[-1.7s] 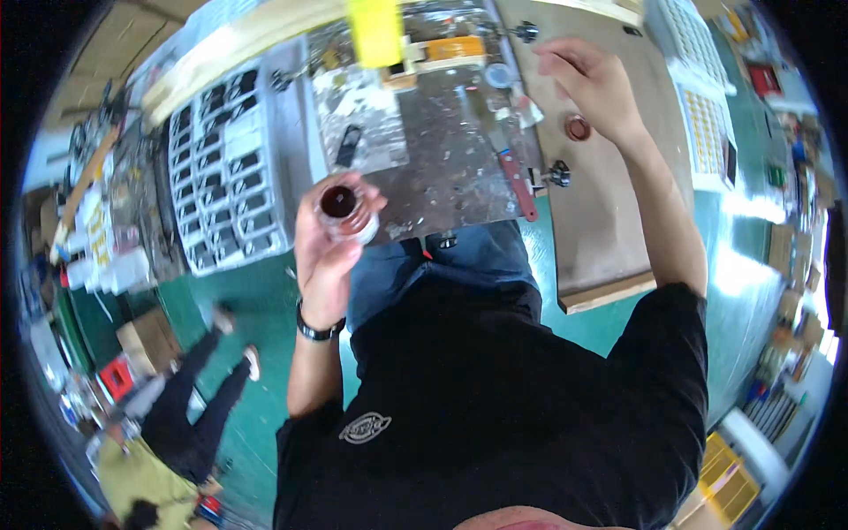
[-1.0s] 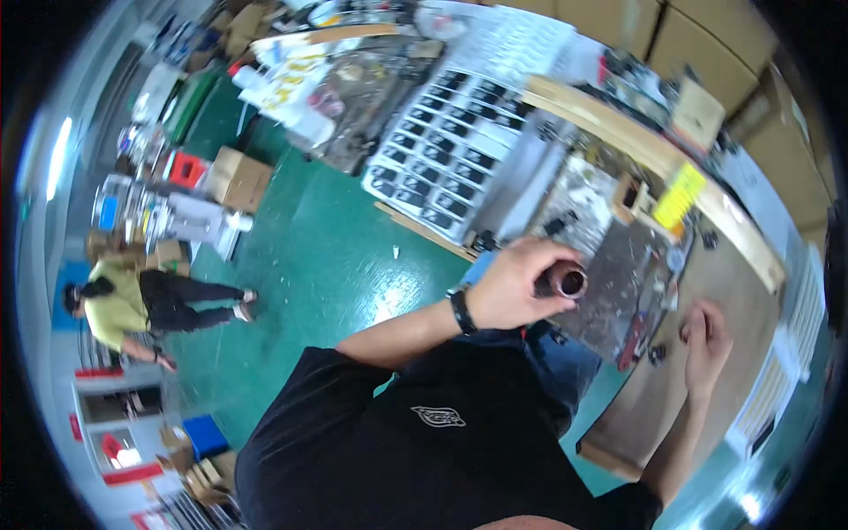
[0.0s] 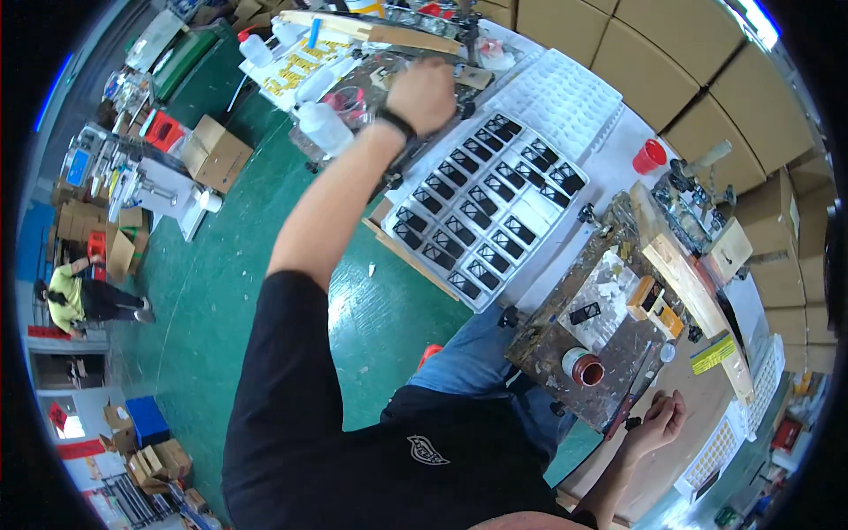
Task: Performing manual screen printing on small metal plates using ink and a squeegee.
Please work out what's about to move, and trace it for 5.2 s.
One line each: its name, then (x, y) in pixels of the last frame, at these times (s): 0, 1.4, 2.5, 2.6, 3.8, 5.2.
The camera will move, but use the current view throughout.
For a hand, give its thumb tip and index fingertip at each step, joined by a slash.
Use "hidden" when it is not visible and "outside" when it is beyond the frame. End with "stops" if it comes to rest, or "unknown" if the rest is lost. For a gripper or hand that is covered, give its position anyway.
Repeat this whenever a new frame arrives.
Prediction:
small brown jar with white label: (582, 367) (582, 367) (582, 367) (582, 367) (582, 367) (377, 345)
curved metal tweezers: hidden hidden (418, 381) (419, 383) (490, 415) (436, 374)
left hand: (451, 94)/(450, 87) (449, 97)/(441, 66) (387, 364)/(390, 353) (388, 364)/(390, 354) (410, 352)/(411, 344) (404, 343)/(381, 328)
right hand: (671, 402)/(675, 392) (665, 404)/(667, 394) (439, 401)/(427, 380) (439, 401)/(427, 380) (496, 435)/(502, 420) (427, 366)/(420, 370)

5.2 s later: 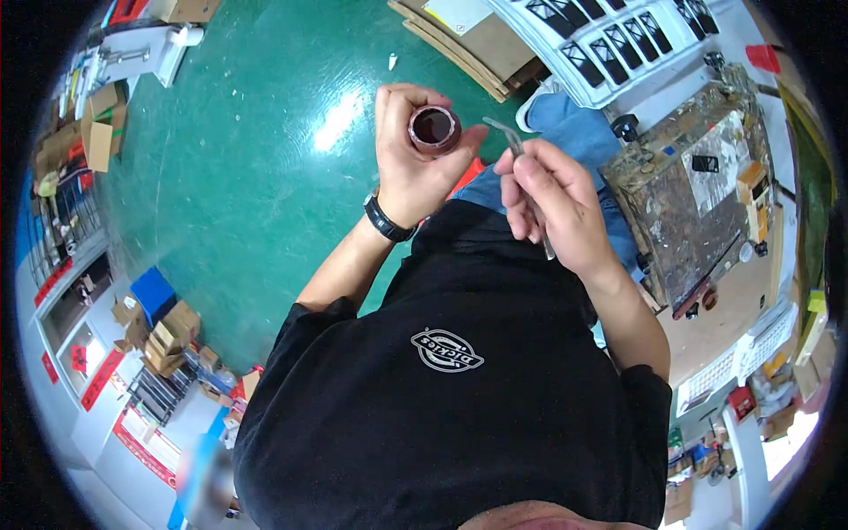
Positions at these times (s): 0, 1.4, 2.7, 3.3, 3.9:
small brown jar with white label: (433, 131) (448, 128) (441, 114) (449, 120) (448, 118)
curved metal tweezers: (527, 183) (495, 146) (492, 112) (491, 127) (500, 119)
left hand: (470, 132)/(443, 105) (461, 144)/(451, 106) (452, 130)/(440, 100) (445, 141)/(462, 102) (446, 140)/(460, 100)
right hand: (518, 167)/(499, 173) (497, 151)/(498, 163) (488, 122)/(494, 132) (490, 138)/(497, 145) (496, 127)/(502, 137)

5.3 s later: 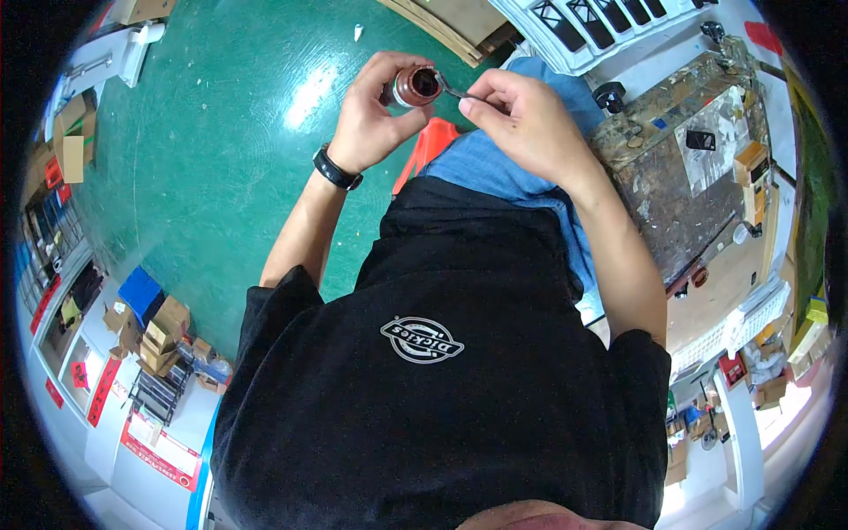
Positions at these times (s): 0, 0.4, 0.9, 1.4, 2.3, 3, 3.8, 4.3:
left hand: (422, 111)/(428, 67) (423, 109)/(431, 67) (419, 110)/(428, 70) (416, 116)/(424, 73) (411, 123)/(429, 79) (431, 112)/(418, 69) (429, 118)/(436, 70) (428, 119)/(444, 78)

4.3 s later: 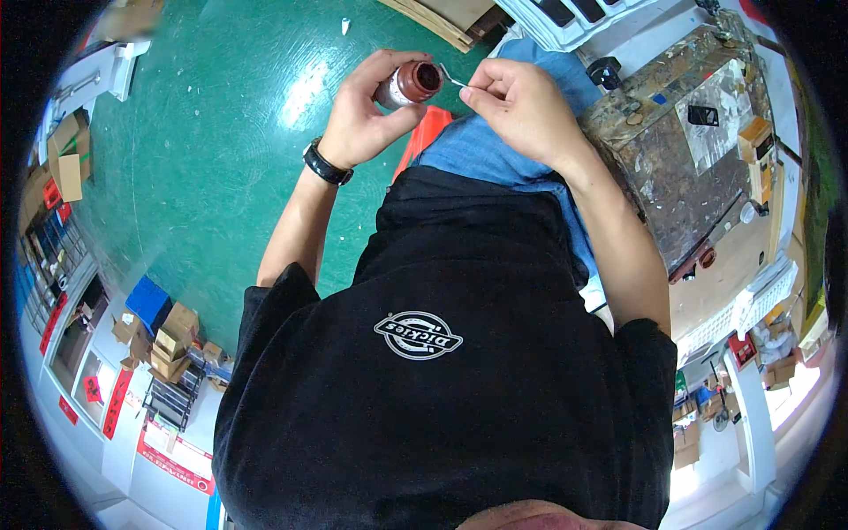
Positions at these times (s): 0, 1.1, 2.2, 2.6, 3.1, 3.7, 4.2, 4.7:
small brown jar with white label: (409, 83) (415, 84) (409, 89) (409, 81) (411, 82) (377, 78) (554, 71) (622, 79)
curved metal tweezers: (470, 89) (472, 88) (472, 93) (471, 95) (473, 97) (702, 211) (752, 258) (777, 252)
left hand: (417, 108)/(431, 64) (426, 117)/(428, 71) (415, 113)/(433, 75) (418, 108)/(431, 67) (426, 103)/(429, 61) (402, 96)/(399, 45) (552, 103)/(582, 44) (613, 114)/(638, 54)
right hand: (471, 99)/(475, 107) (471, 101)/(472, 104) (477, 106)/(478, 107) (467, 109)/(467, 116) (470, 106)/(474, 114) (497, 146)/(486, 134) (737, 256)/(740, 247) (751, 189)/(749, 182)

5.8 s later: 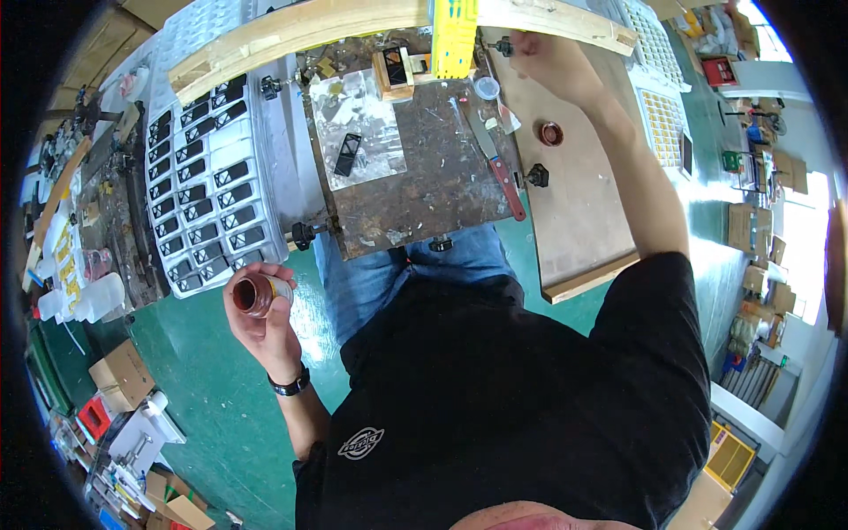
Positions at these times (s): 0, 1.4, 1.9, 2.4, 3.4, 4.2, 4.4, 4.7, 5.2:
small brown jar with white label: (261, 294) outside (364, 0) outside outside (253, 35) (247, 47) stops
thin wooden stick: hidden (589, 39) outside outside outside outside outside (442, 9) (450, 29)
left hand: (281, 300)/(250, 265) (359, 34)/outside (366, 35)/outside (361, 35)/outside (352, 29)/outside (283, 68)/(242, 2) (282, 79)/(235, 19) (279, 79)/(226, 27) (279, 73)/(226, 27)
right hand: (512, 60)/(512, 54) (599, 30)/(603, 12) outside outside outside outside outside (470, 4)/(465, 4) (486, 29)/(483, 32)

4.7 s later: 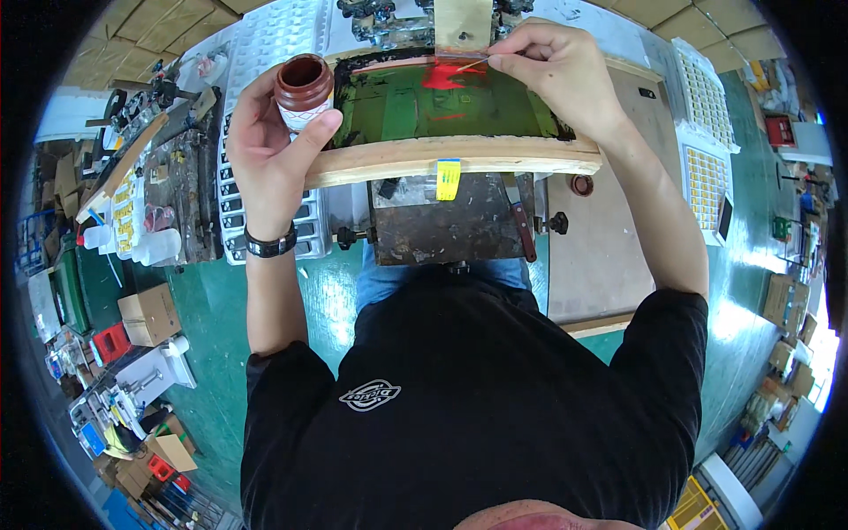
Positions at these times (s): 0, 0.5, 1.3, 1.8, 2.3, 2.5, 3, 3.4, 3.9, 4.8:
small brown jar with white label: (305, 94) (305, 91) (303, 85) (304, 83) (306, 84) (307, 85) (311, 86) (308, 84) (307, 83) (292, 173)
thin wooden stick: (477, 64) (487, 79) (495, 80) (499, 75) (504, 71) (484, 71) (493, 83) (494, 84) (500, 86) hidden
left hand: (333, 121)/(291, 69) (333, 115)/(291, 68) (331, 112)/(291, 62) (336, 104)/(294, 53) unknown
right hand: (502, 61)/(498, 60) (519, 82)/(516, 85) (528, 92)/(530, 93) (531, 82)/(529, 82) (531, 77)/(530, 72) (518, 75)/(517, 72) (523, 92)/(528, 95) (526, 89)/(533, 90) stops

